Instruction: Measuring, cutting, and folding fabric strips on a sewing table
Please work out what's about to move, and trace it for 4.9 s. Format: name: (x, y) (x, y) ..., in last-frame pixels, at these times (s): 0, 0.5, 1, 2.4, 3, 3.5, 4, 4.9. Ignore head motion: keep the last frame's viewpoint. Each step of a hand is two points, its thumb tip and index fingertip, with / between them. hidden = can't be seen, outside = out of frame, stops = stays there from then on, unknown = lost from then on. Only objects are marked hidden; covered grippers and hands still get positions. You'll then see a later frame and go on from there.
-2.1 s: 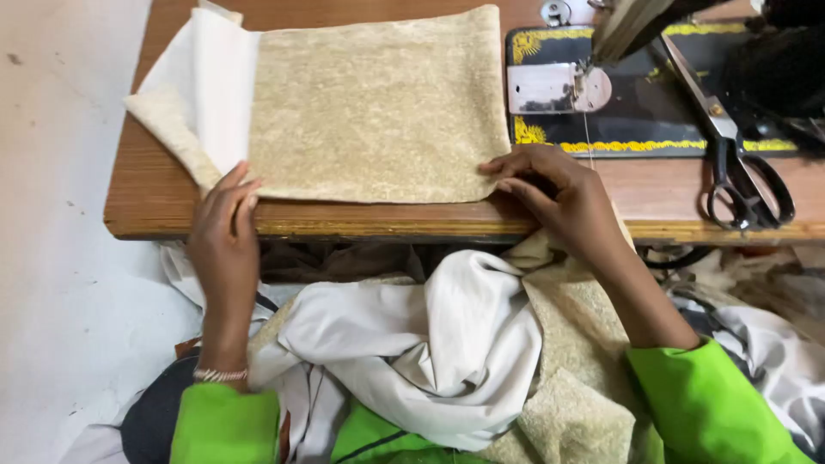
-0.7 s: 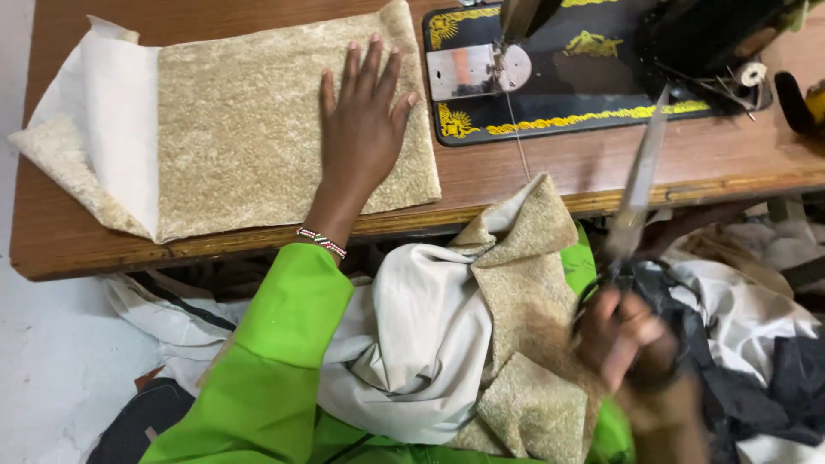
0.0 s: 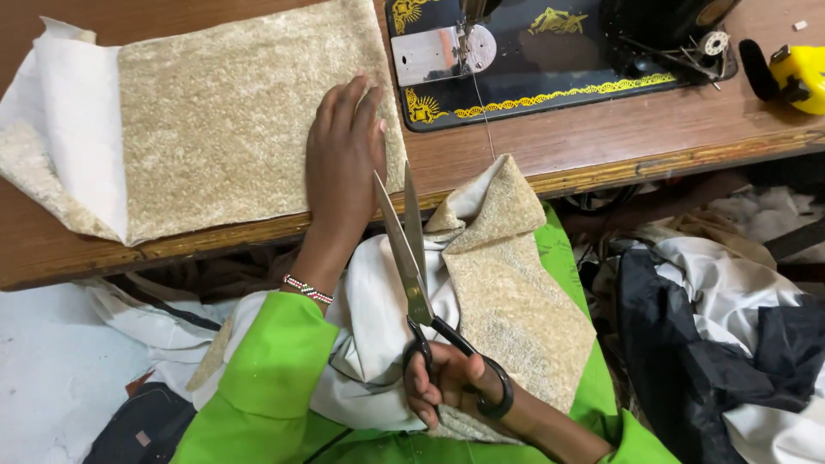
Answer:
right hand: (475, 363)/(423, 389) (473, 355)/(428, 386) (473, 355)/(432, 385) (496, 364)/(447, 394) (500, 363)/(454, 397) (496, 362)/(452, 395) (490, 369)/(447, 402) (490, 356)/(446, 391)

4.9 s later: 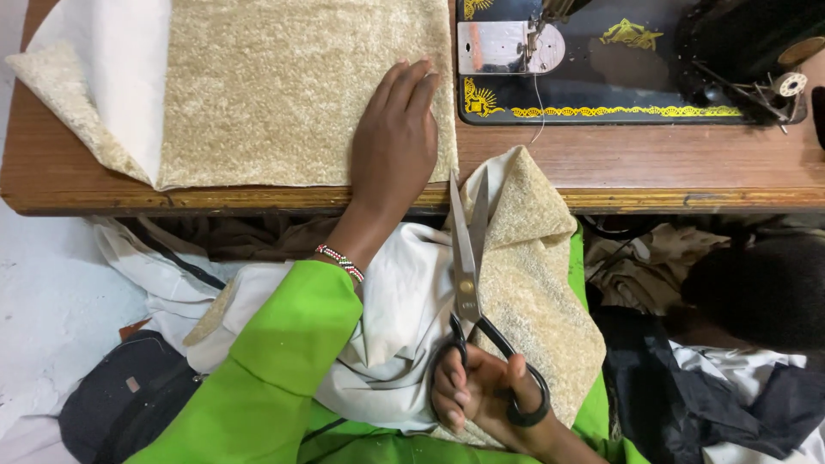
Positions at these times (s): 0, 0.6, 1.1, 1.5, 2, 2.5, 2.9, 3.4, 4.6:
black-handled tailor's scissors: (467, 299) (471, 311) (459, 289) (449, 247) (446, 219) (452, 175) (454, 174) (458, 158) (444, 38)
left hand: (426, 108)/(437, 75) (426, 107)/(437, 74) (422, 107)/(437, 75) (422, 110)/(437, 72) (424, 106)/(436, 58) (427, 109)/(436, 58) (425, 112)/(438, 62) (420, 40)/outside (417, 41)/outside
right hand: (519, 362)/(464, 388) (520, 373)/(468, 399) (502, 352)/(450, 375) (499, 302)/(434, 328) (496, 273)/(428, 298) (497, 199)/(439, 241) (464, 202)/(452, 235) (494, 181)/(442, 225) (484, 29)/(435, 87)

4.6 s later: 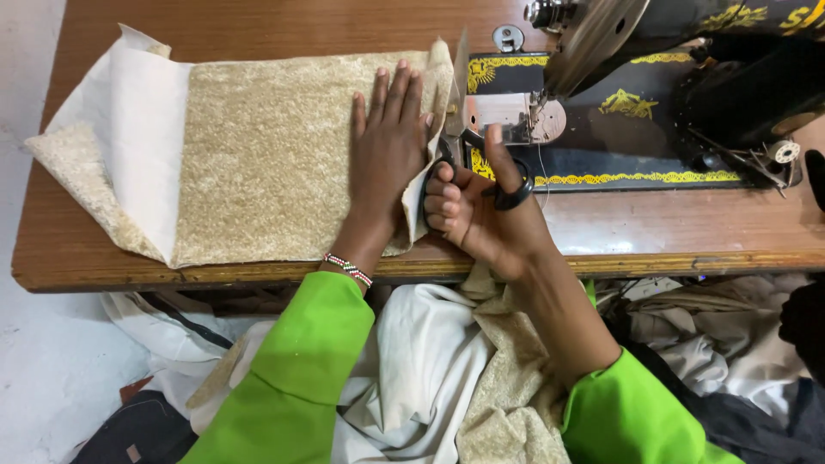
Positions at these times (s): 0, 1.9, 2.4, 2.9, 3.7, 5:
black-handled tailor's scissors: (456, 129) (681, 148) stops
long beige fabric strip with white backing: (264, 157) (272, 173) (336, 259) (434, 423) outside (427, 427)
left hand: (426, 117)/(417, 72) (5, 459)/(29, 451) (516, 381)/(509, 364) (337, 423)/(346, 416) outside outside/(302, 451)
right hand: (496, 128)/(450, 178) (433, 240)/(438, 231) (547, 420)/(569, 322) outside outside (562, 456)/outside

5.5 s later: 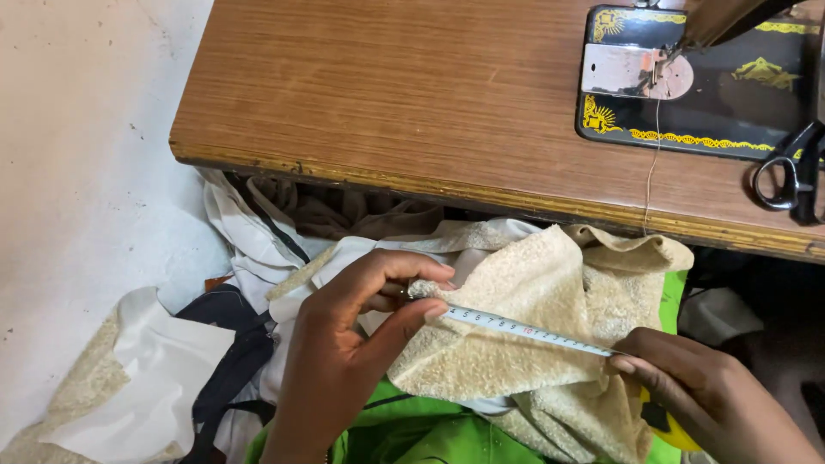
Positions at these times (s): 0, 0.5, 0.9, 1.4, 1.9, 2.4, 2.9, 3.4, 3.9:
yellow tape measure: (668, 423) (682, 411) (640, 398) (709, 401) (722, 401) (694, 389) (697, 406) (696, 416) outside
long beige fabric strip with white backing: (496, 316) (514, 314) (530, 298) (486, 345) (481, 356) (486, 355) (525, 375) (529, 382) (526, 340)
left hand: (439, 300)/(446, 279) (451, 305)/(457, 308) (501, 360)/(505, 380) (333, 414)/(346, 378) (342, 323)/(335, 321) (370, 313)/(366, 309) (553, 342)/(560, 326) (545, 339)/(549, 336) (516, 279)/(514, 282)
right hand: (623, 366)/(619, 386) (635, 367)/(614, 360) (558, 377)/(517, 324) (620, 368)/(601, 362) (635, 354)/(612, 361) (617, 340)/(604, 333) (619, 352)/(608, 343) (616, 358)/(608, 351) (630, 415)/(636, 409)

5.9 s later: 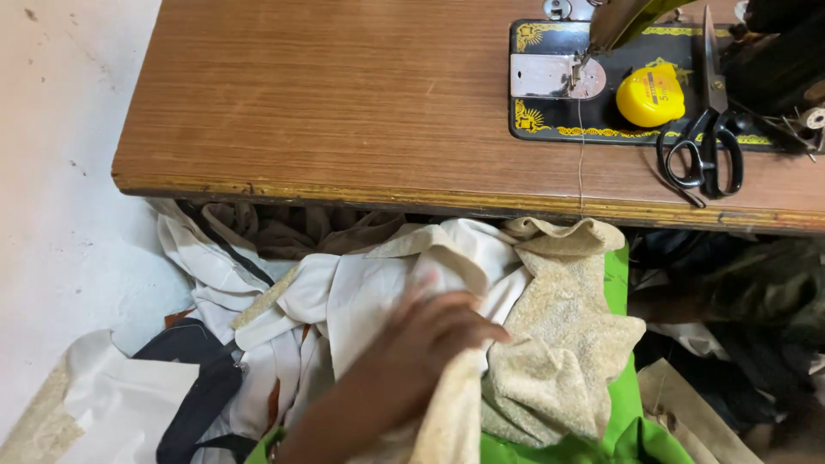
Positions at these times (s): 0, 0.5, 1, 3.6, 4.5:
long beige fabric strip with white backing: (445, 387) (153, 332) (374, 113) (383, 148) (387, 96)
left hand: (451, 352)/(491, 337) (167, 231)/(183, 216) (405, 1)/outside outside outside

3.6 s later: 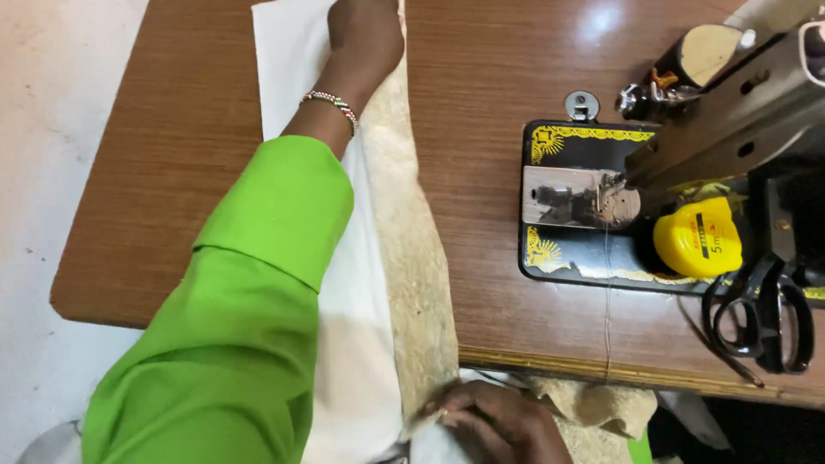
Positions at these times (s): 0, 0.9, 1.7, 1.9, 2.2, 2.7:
long beige fabric strip with white backing: (374, 258) (378, 211) (379, 219) (385, 217) (359, 221) (349, 277)
left hand: (386, 17)/(388, 29) outside (441, 27)/outside (440, 1)/outside (424, 12)/outside (418, 192)/(425, 137)
right hand: (445, 415)/(436, 423) (463, 437)/(427, 423) (424, 426)/(420, 418) (423, 430)/(421, 421) (424, 446)/(418, 437) outside

